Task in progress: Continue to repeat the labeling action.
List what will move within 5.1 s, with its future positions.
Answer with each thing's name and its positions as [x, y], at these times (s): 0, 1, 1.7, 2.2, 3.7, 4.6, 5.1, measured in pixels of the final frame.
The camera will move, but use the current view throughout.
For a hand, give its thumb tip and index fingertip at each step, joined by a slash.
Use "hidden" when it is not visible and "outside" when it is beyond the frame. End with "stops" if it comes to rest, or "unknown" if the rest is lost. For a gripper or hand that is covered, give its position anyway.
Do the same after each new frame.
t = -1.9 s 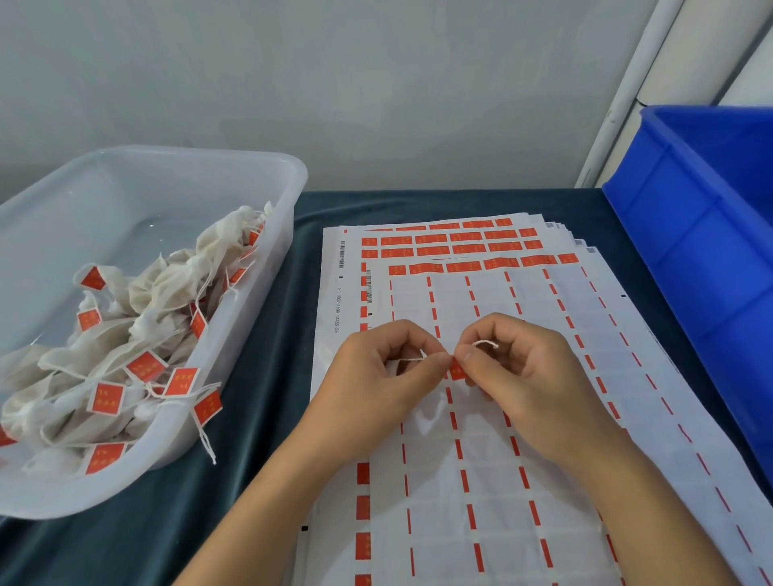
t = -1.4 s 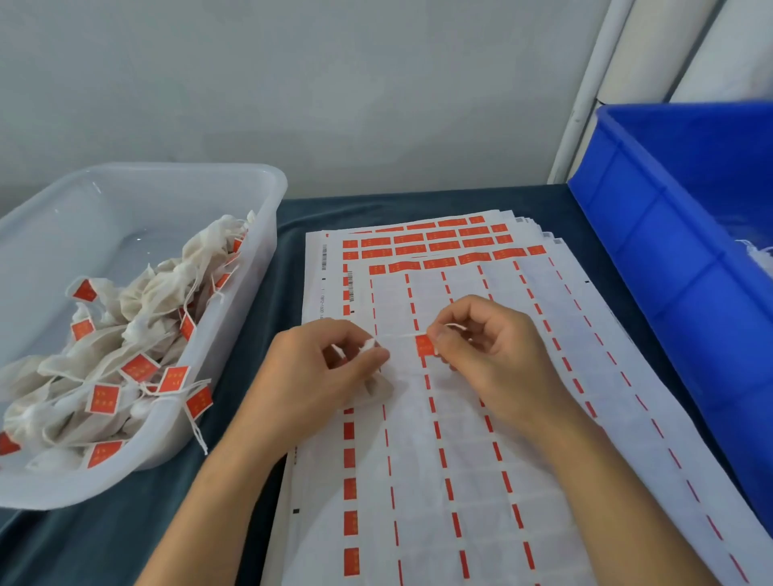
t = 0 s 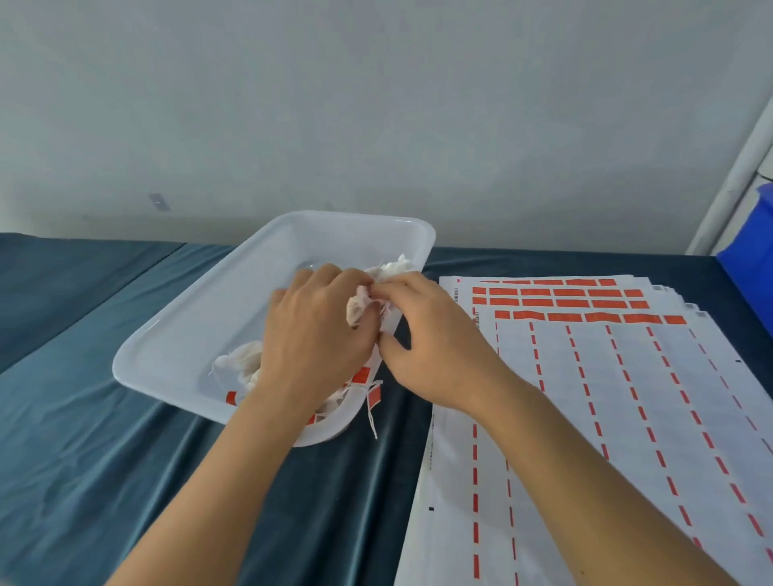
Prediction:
white tea bag with red tag: [359, 307] hidden hidden hidden [375, 280] stops
white tea bag with string: hidden hidden hidden outside [599, 416] [578, 405] [568, 407]
left hand: [369, 300]/[369, 290] [730, 446]/[770, 370] outside outside/[754, 295] [593, 383]/[589, 416] [573, 362]/[595, 393] [573, 358]/[595, 394]
right hand: [378, 331]/[366, 285] [768, 380]/[755, 397] outside outside [609, 345]/[605, 344] [656, 334]/[666, 311] [584, 356]/[572, 319]

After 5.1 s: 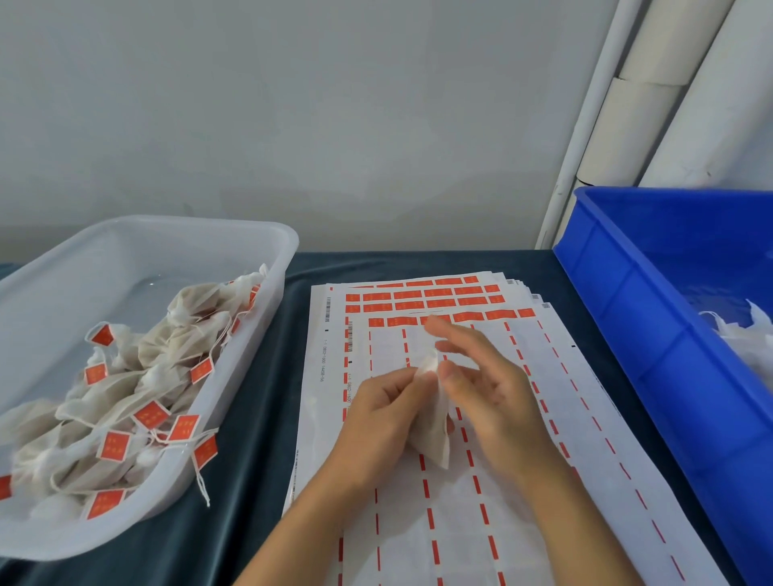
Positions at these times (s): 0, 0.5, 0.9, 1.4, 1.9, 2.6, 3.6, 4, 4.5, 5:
white tea bag with string: [431, 417] [441, 407] [421, 415] [411, 421] [399, 418] [407, 445] [411, 408] [413, 395] [420, 396] [418, 387]
left hand: [432, 364]/[456, 398] [427, 368]/[433, 411] [414, 364]/[447, 374] [421, 379]/[433, 413] [419, 366]/[430, 402] [445, 377]/[444, 439] [421, 352]/[439, 375] [439, 386]/[434, 410] [438, 387]/[442, 392] [436, 375]/[440, 377]
right hand: [438, 364]/[427, 325] [465, 347]/[456, 341] [431, 378]/[415, 365] [446, 360]/[435, 375] [440, 367]/[435, 375] [471, 348]/[471, 349] [422, 376]/[427, 383] [431, 372]/[429, 372] [441, 366]/[438, 368] [443, 362]/[431, 371]

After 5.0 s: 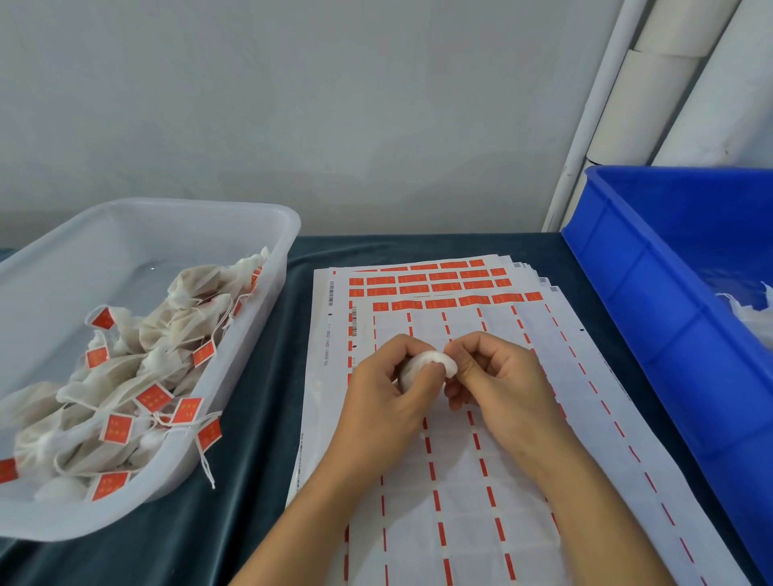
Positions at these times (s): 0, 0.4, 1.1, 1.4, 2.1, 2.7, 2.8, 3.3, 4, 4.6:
white tea bag with string: [424, 370] [416, 362] [407, 359] [412, 365] [412, 369] [407, 364] [407, 365] [403, 368] [410, 369] [402, 363]
left hand: [442, 358]/[446, 360] [431, 350]/[433, 351] [419, 349]/[431, 359] [432, 354]/[441, 375] [422, 346]/[443, 367] [426, 350]/[443, 362] [427, 350]/[445, 365] [434, 346]/[432, 338] [434, 357]/[443, 360] [426, 351]/[438, 354]
right hand: [449, 345]/[436, 354] [434, 355]/[427, 358] [432, 352]/[427, 344] [439, 352]/[436, 344] [436, 360]/[432, 346] [435, 362]/[439, 350] [435, 362]/[439, 351] [450, 348]/[447, 347] [468, 335]/[461, 339] [472, 348]/[459, 334]

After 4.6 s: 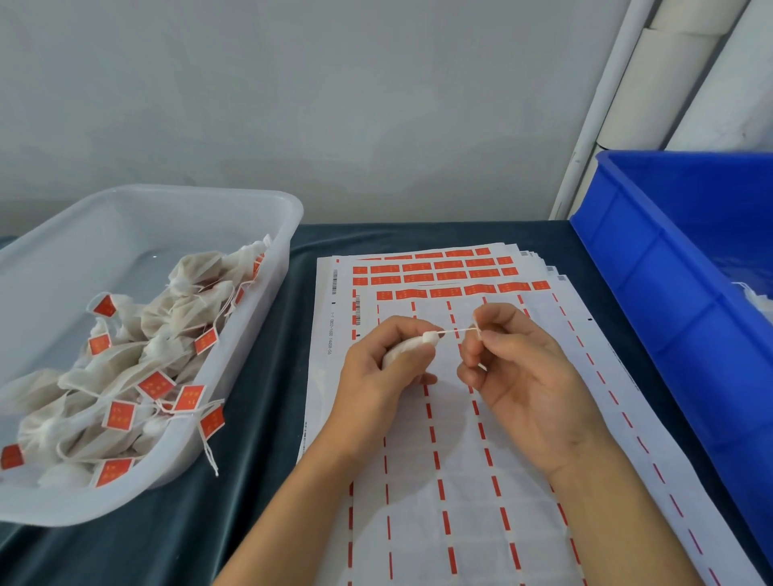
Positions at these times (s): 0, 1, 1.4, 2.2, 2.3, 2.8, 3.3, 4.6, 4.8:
white tea bag with string: [407, 352] [412, 375] [442, 377] [432, 406] [427, 404] [424, 402] [429, 411] hidden hidden
left hand: [432, 340]/[444, 343] [430, 347]/[443, 366] [451, 350]/[465, 375] [446, 346]/[460, 361] [441, 340]/[458, 355] [433, 340]/[451, 355] [425, 356]/[451, 370] [375, 334]/[384, 330] [377, 334]/[388, 338]
right hand: [479, 336]/[465, 322] [492, 312]/[468, 309] [519, 309]/[494, 316] [523, 288]/[506, 291] [512, 278]/[495, 284] [460, 285]/[459, 286] [385, 292]/[404, 295] [368, 296]/[393, 287] [370, 291]/[391, 297]

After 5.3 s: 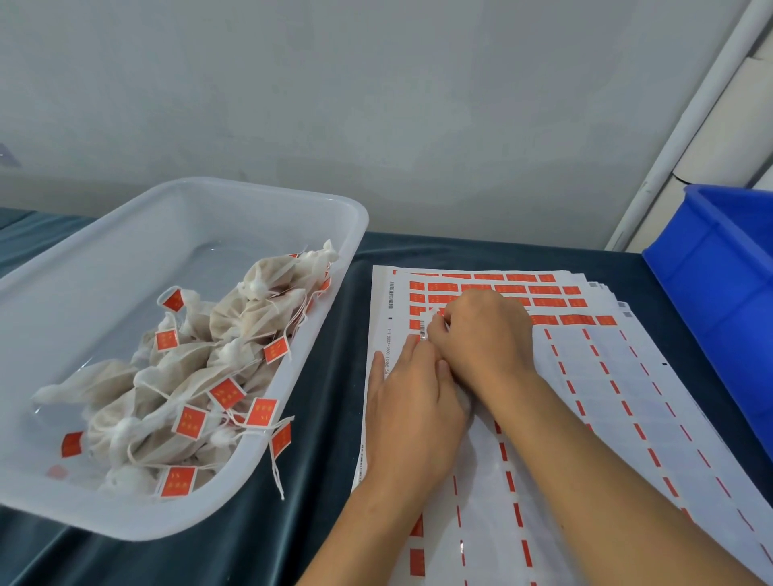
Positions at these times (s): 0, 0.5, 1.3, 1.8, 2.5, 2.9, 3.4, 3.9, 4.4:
red sticker label: [445, 316] [441, 315] hidden hidden hidden hidden [490, 312] [513, 317] [519, 326]
white sheet of red stickers: [575, 447] [575, 447] [575, 447] [577, 451] [577, 450] [582, 456] [584, 471] stops
left hand: [441, 355]/[455, 375] [438, 352]/[451, 376] [448, 351]/[458, 374] [448, 348]/[456, 378] [451, 354]/[463, 368] [458, 356]/[463, 373] [461, 350]/[461, 371] [459, 344]/[467, 349] [464, 338]/[478, 348]
right hand: [430, 305]/[448, 322] [422, 307]/[446, 316] [434, 306]/[446, 325] [437, 309]/[452, 325] [437, 311]/[447, 320] [449, 311]/[455, 325] [507, 286]/[506, 297] [525, 325]/[518, 322] [522, 347]/[518, 335]

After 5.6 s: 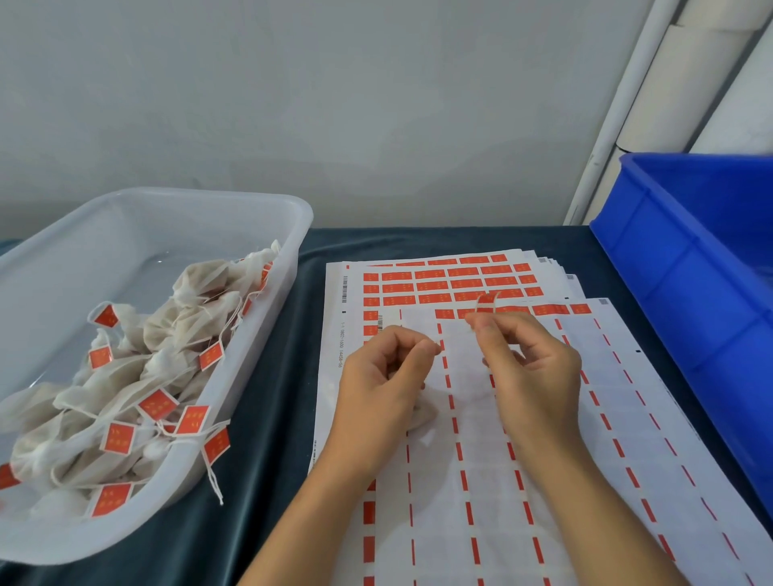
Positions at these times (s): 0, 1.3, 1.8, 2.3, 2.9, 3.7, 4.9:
red sticker label: [486, 302] [449, 346] [446, 347] [441, 352] [429, 351] [431, 352] [448, 346]
left hand: [428, 340]/[439, 353] [432, 341]/[449, 355] [427, 343]/[448, 356] [435, 342]/[447, 359] [430, 338]/[430, 363] [431, 343]/[430, 359] [450, 355]/[441, 355]
right hand: [487, 314]/[475, 315] [459, 341]/[448, 331] [457, 341]/[448, 332] [456, 341]/[448, 327] [445, 356]/[429, 337] [457, 351]/[439, 351] [459, 346]/[451, 347]

